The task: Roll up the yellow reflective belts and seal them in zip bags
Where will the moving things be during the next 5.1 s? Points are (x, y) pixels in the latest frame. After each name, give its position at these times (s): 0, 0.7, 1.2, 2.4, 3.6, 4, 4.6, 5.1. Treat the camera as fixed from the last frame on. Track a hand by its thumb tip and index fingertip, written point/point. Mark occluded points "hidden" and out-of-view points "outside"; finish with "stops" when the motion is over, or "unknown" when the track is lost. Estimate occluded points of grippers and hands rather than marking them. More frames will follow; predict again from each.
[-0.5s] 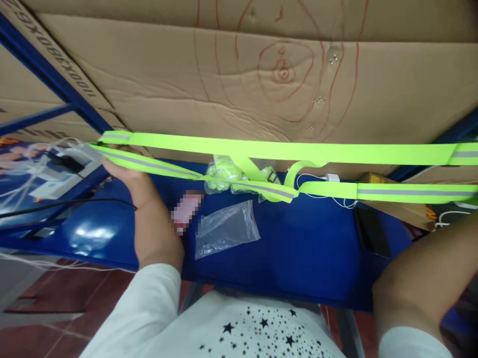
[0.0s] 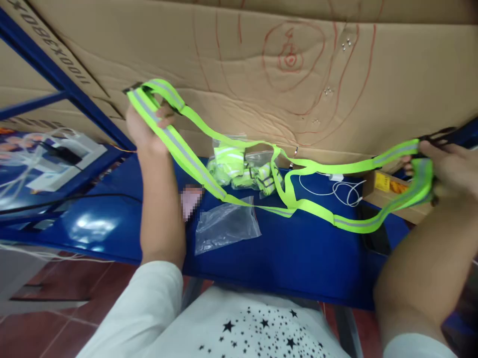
yellow reflective belt with black buckle: (280, 184) (256, 183) (276, 193) (283, 203) (300, 191) (302, 186) (294, 193) (289, 204)
left hand: (138, 89)/(153, 102) (137, 73)/(158, 99) (285, 172)/(285, 157) unknown

